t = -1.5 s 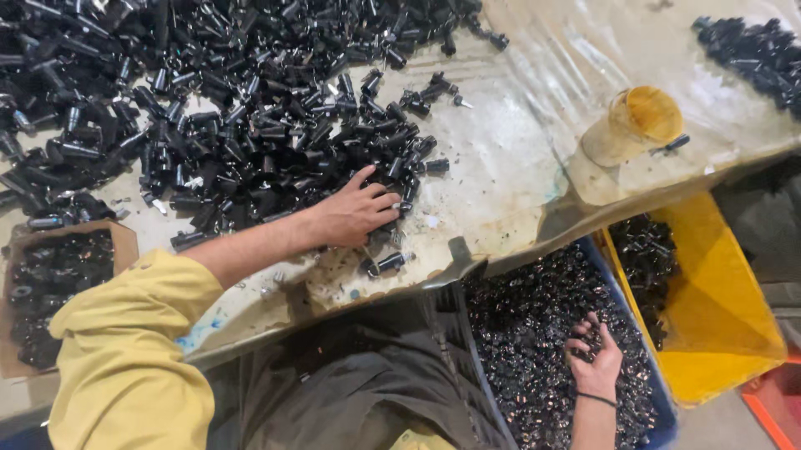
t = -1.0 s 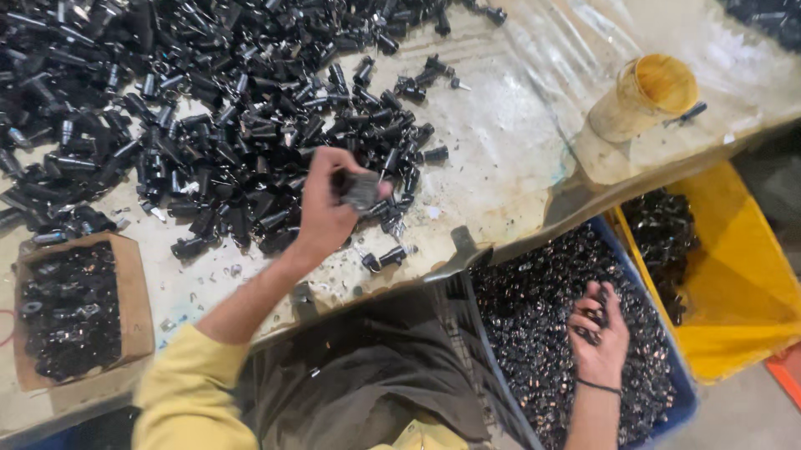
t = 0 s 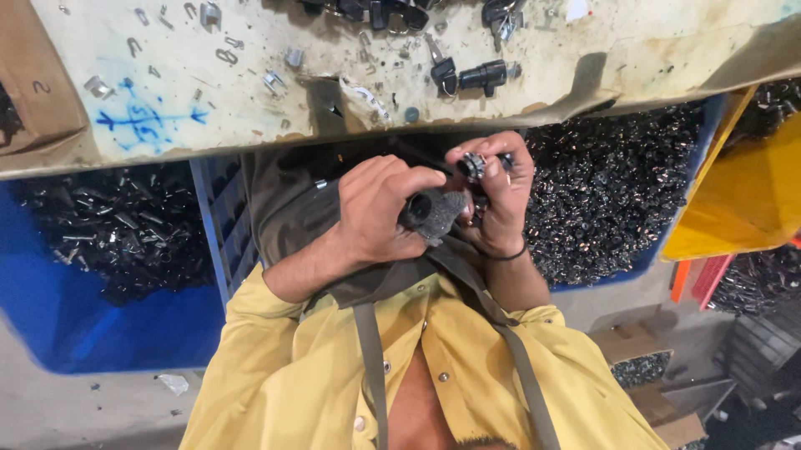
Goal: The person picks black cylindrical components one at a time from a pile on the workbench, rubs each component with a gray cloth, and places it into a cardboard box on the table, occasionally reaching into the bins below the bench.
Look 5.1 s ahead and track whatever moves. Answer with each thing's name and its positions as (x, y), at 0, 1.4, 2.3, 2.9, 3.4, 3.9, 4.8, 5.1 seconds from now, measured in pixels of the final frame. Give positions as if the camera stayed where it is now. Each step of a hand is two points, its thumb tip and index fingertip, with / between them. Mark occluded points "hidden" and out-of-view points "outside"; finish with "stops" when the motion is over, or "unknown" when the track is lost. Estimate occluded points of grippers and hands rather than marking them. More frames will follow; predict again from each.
black cylindrical lock housing: (484, 76) (484, 76) (477, 61) (415, 208) hidden hidden hidden hidden
black cylindrical lock housing: hidden hidden hidden hidden hidden outside (385, 199) hidden
handful of small black switch inserts: (476, 172) hidden (515, 184) (437, 204) (448, 181) (459, 159) hidden hidden
left hand: (445, 201)/(438, 170) (396, 234)/(444, 134) (458, 71)/(472, 33) (434, 222)/(437, 155) (315, 241)/(310, 148) outside (402, 217)/(400, 137) (382, 239)/(417, 133)
right hand: (490, 166)/(484, 156) (427, 211)/(419, 200) (537, 168)/(514, 140) (447, 213)/(459, 204) (404, 193)/(398, 174) (471, 122)/(441, 110) (402, 203)/(408, 192) (395, 211)/(390, 201)

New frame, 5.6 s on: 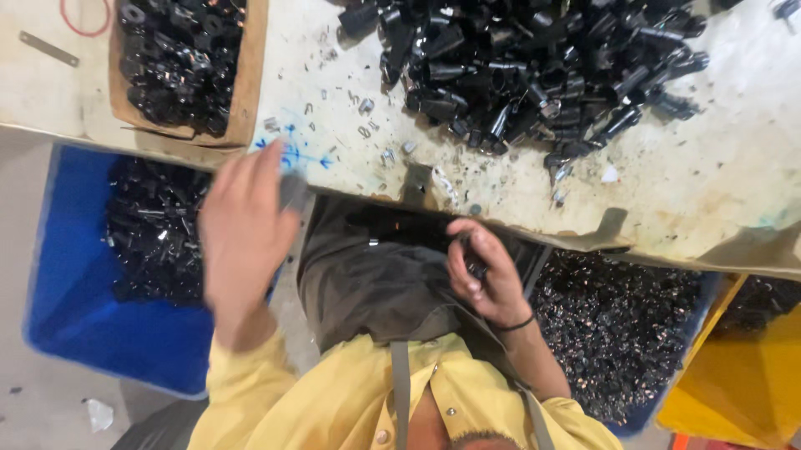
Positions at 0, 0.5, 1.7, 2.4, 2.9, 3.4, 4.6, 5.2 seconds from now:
black cylindrical lock housing: hidden (340, 41) (440, 268) hidden hidden hidden hidden hidden
black cylindrical lock housing: hidden hidden hidden (205, 99) (405, 250) (442, 280) (387, 241) (435, 277)
handful of small black switch inserts: (473, 260) (492, 268) hidden (482, 260) (492, 261) (480, 290) (471, 255) (477, 284)
left hand: (286, 202)/(275, 142) (362, 57)/(356, 21) (427, 298)/(474, 228) (161, 93)/(221, 80) (427, 260)/(424, 229) (444, 306)/(469, 236) (407, 248)/(404, 212) (449, 299)/(454, 247)
right hand: (491, 228)/(467, 217) (511, 253)/(495, 239) (444, 279)/(451, 272) (499, 244)/(474, 221) (513, 262)/(500, 229) (484, 298)/(506, 283) (486, 254)/(476, 236) (483, 288)/(498, 280)

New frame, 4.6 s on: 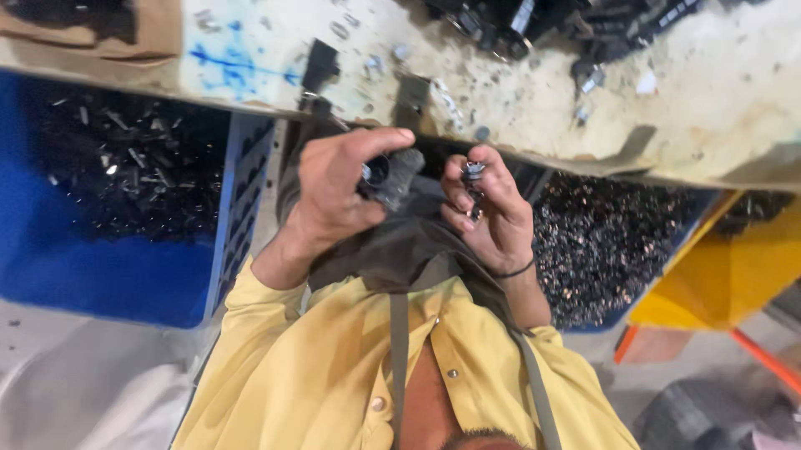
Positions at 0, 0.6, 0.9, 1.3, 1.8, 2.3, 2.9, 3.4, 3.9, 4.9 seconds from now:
black cylindrical lock housing: (320, 66) (320, 66) (320, 66) (320, 66) (320, 66) (309, 62) (443, 224) (425, 212) hidden hidden
black cylindrical lock housing: (376, 171) (433, 210) (438, 221) hidden hidden hidden hidden hidden hidden hidden
handful of small black switch inserts: (473, 181) (480, 215) (476, 206) (471, 194) (464, 179) (499, 182) (453, 220) hidden hidden (486, 178)
left hand: (400, 177)/(395, 134) (448, 233)/(456, 174) (433, 253)/(482, 158) (402, 246)/(459, 157) (289, 132)/(245, 46) (290, 35)/(303, 23) (443, 243)/(486, 171) (433, 235)/(467, 152) (293, 190)/(285, 100) (431, 143)/(424, 117)
right hand: (491, 180)/(479, 158) (487, 219)/(504, 210) (447, 227)/(453, 217) (431, 225)/(423, 214) (492, 157)/(454, 139) (519, 182)/(514, 161) (449, 235)/(459, 223) (433, 226)/(441, 216) (535, 168)/(500, 182) (503, 184)/(504, 176)

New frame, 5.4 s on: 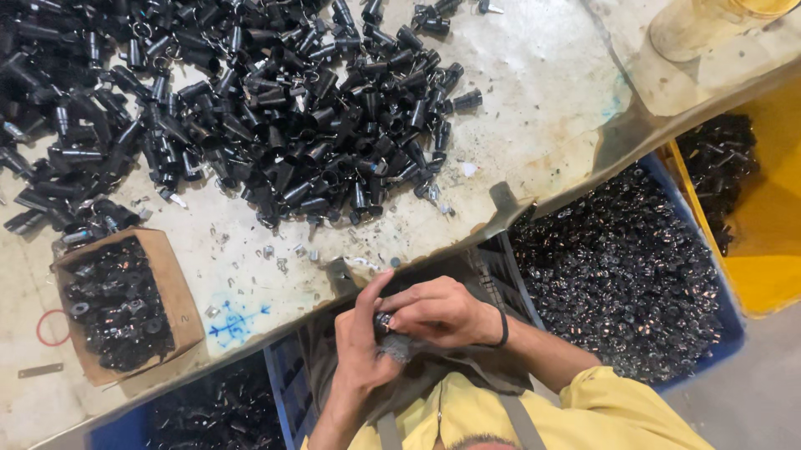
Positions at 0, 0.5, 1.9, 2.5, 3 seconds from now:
black cylindrical lock housing: (380, 324) (395, 336) hidden hidden hidden
handful of small black switch inserts: hidden hidden (563, 254) (663, 263) (490, 277)
left hand: (398, 327)/(385, 269) (404, 357)/(404, 274) (298, 176)/(252, 162) (335, 198)/(332, 171) (346, 269)/(332, 259)
right hand: (402, 326)/(396, 322) (410, 341)/(403, 333) (546, 242)/(557, 234) (692, 240)/(682, 229) (503, 258)/(491, 249)

